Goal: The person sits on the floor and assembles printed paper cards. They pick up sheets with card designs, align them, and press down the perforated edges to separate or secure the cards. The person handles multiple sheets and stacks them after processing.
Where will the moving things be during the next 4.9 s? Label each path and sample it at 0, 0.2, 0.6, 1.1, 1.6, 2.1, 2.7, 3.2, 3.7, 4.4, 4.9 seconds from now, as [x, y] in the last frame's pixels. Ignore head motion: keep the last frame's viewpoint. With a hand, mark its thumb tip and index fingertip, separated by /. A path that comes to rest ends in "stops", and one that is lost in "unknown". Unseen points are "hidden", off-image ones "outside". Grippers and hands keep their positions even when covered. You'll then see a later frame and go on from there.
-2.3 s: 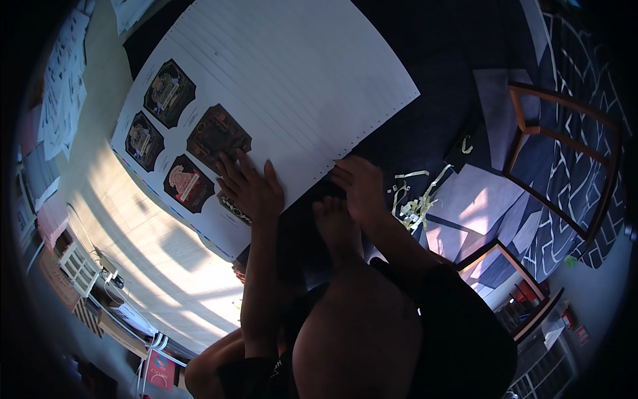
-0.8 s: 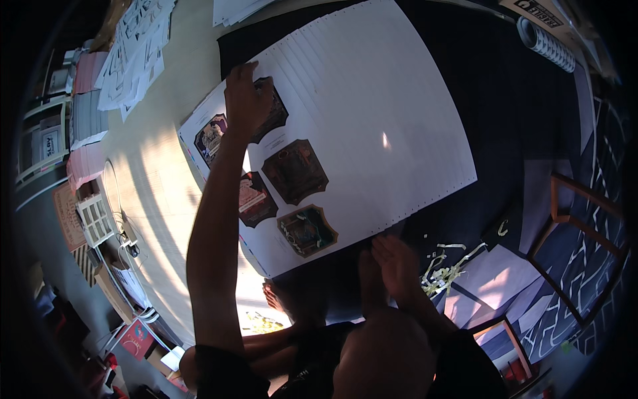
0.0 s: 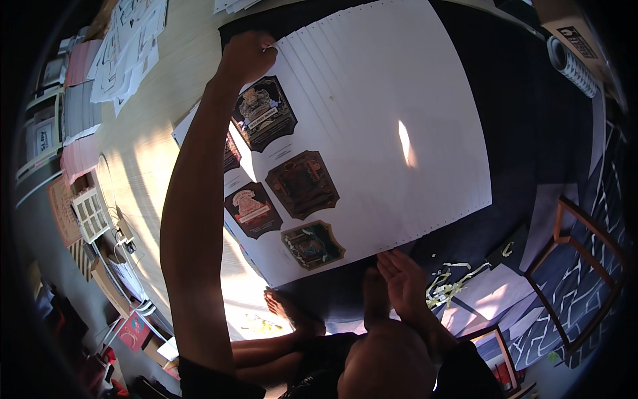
stack of white sheets with printed cards: [344, 140] [343, 141] [350, 147] [352, 155] [353, 156] [358, 158] [361, 158] [366, 162] [365, 161] [374, 161] [371, 167]
left hand: [270, 50]/[272, 44] [268, 51]/[273, 43] [249, 58]/[252, 45] [240, 60]/[242, 54] [237, 60]/[240, 52] [256, 45]/[257, 35] [270, 36]/[272, 27] [293, 23]/[297, 11] [315, 7]/outside outside [343, 148]/[343, 138]
right hand: [399, 256]/[395, 249] [398, 255]/[394, 248] [379, 260]/[369, 258] [358, 263]/[349, 263] [352, 262]/[347, 261] [403, 251]/[406, 246] [423, 245]/[419, 237] [450, 236]/[447, 228] [478, 228]/[471, 220] [483, 221]/[479, 215] [461, 238]/[455, 230]

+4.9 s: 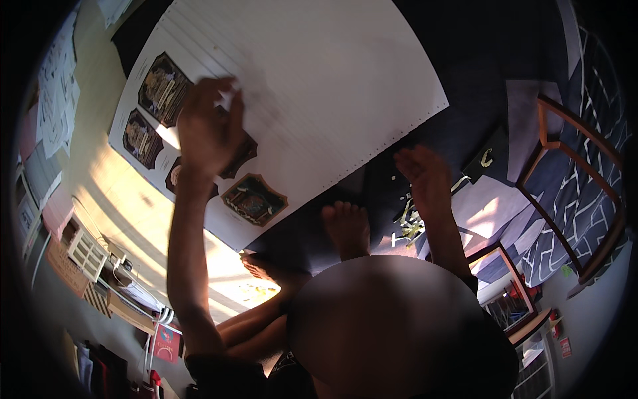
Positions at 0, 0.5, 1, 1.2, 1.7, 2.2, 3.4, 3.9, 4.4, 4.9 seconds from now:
stack of white sheets with printed cards: [274, 100] [260, 104] [258, 103] [255, 106] [257, 100] [252, 117] [230, 115] [225, 118] stops
left hand: [236, 93]/[232, 82] [284, 166]/[269, 145] [288, 171]/[272, 144] [288, 171]/[271, 142] [285, 170]/[268, 143] [302, 208]/[311, 199] [313, 200]/[319, 198] stops
right hand: [422, 153]/[414, 145] [382, 161]/[375, 159] [361, 156]/[362, 153] [360, 157]/[357, 152] [325, 174]/[333, 158] [323, 188]/[332, 170] [171, 31]/outside [174, 36]/outside [172, 38]/outside [169, 36]/outside

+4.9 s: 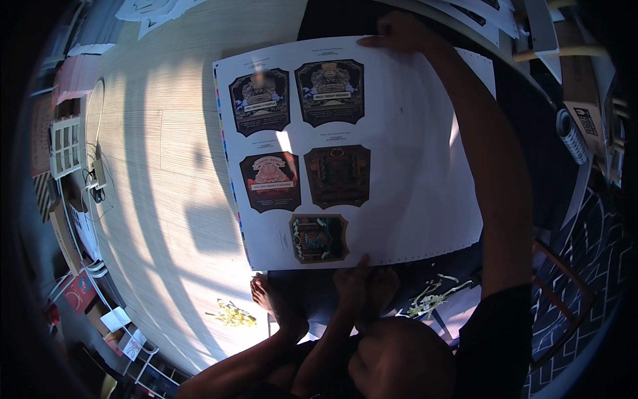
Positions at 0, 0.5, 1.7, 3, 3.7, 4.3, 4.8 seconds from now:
stack of white sheets with printed cards: [361, 152] [363, 151] [403, 144] [374, 163] [384, 173] [388, 164] [388, 164]
left hand: [366, 258]/[369, 259] [364, 260]/[366, 259] [284, 117]/[288, 100] [293, 105]/[293, 100] [284, 94]/[277, 92] [261, 78]/[260, 66] [211, 116]/[209, 96]
right hand: [360, 48]/[390, 41] [367, 45]/[397, 40] [506, 156]/[502, 175] [477, 168]/[480, 181] [502, 195]/[509, 207] [428, 305]/[431, 302] [437, 293]/[442, 293]

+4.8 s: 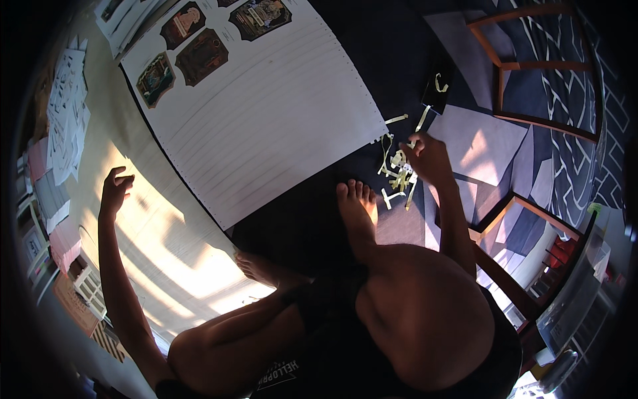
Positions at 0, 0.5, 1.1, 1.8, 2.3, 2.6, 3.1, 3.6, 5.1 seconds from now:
black smartphone: [438, 85] [439, 81] [450, 83] [443, 73] [269, 82] [245, 96] [248, 106] stops
left hand: [132, 176]/[126, 168] [134, 213]/[126, 204] [145, 210]/[138, 202] [186, 209]/[175, 201] [198, 212]/[175, 206] [198, 212]/[175, 206] [159, 193]/[145, 191] [122, 175]/[110, 184] [82, 91]/[76, 100]
right hand: [405, 145]/[414, 141] [425, 83]/[447, 81] [464, 96]/[471, 104] [439, 86]/[460, 84] [267, 118]/[298, 90] [245, 133]/[278, 101] [265, 131]/[283, 96] [141, 133]/[145, 112] [144, 132]/[157, 127]

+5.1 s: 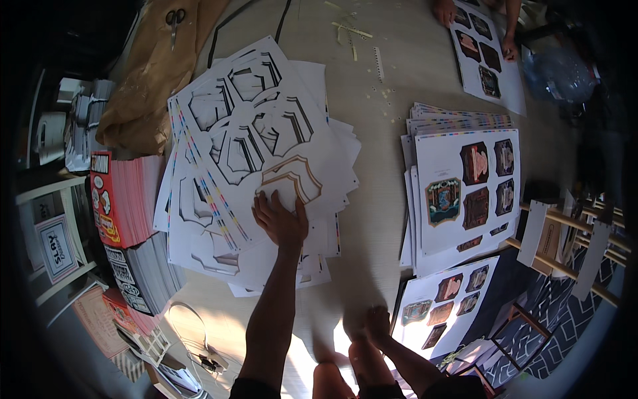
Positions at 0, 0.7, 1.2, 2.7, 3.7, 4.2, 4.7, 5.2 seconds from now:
perforated tape strip: [353, 48] [353, 48] [354, 43] [379, 97] [363, 264] [360, 251] [438, 307] [472, 330]
pale yellow tape strip: [353, 30] [353, 30] [347, 29] hidden [349, 261] [343, 247] [451, 338] [465, 327]
left hand: [298, 200]/[271, 190] [302, 205]/[275, 194] [301, 209]/[275, 196] [302, 207]/[274, 194] [296, 198]/[267, 185] [306, 311]/[285, 304] [339, 323]/[314, 318] [309, 339]/[296, 327]
right hand: [365, 313]/[372, 312] [357, 80]/[364, 80] [357, 44]/[363, 42] [384, 110]/[382, 108] [358, 275]/[361, 272] [344, 263]/[350, 258] [451, 337]/[452, 336] [470, 328]/[470, 329]

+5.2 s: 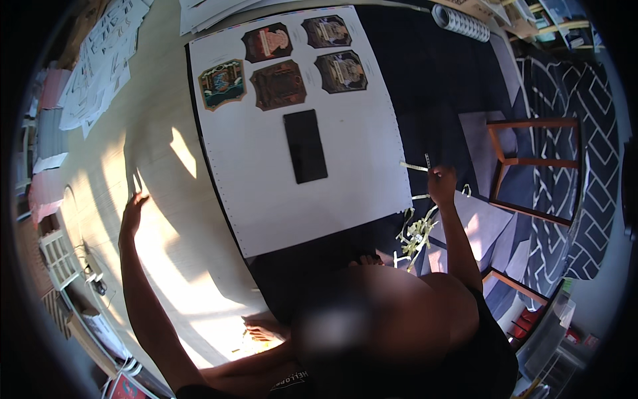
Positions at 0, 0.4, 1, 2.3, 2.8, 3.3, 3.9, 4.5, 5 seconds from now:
perforated tape strip: [429, 164] [426, 145] [362, 182] [291, 212] [308, 223] [307, 223] stops
left hand: [142, 198]/[138, 192] [185, 197]/[172, 165] [331, 217]/[324, 204] [286, 219]/[283, 215] [301, 224]/[301, 216] [300, 228]/[300, 221] [300, 230]/[303, 222] stops
right hand: [428, 170]/[430, 171] [429, 159]/[427, 160] [379, 196]/[370, 188] [307, 214]/[304, 209] [314, 222]/[310, 220] [312, 222]/[309, 223] [313, 223]/[311, 224] [313, 228]/[312, 231] [313, 229]/[312, 232]

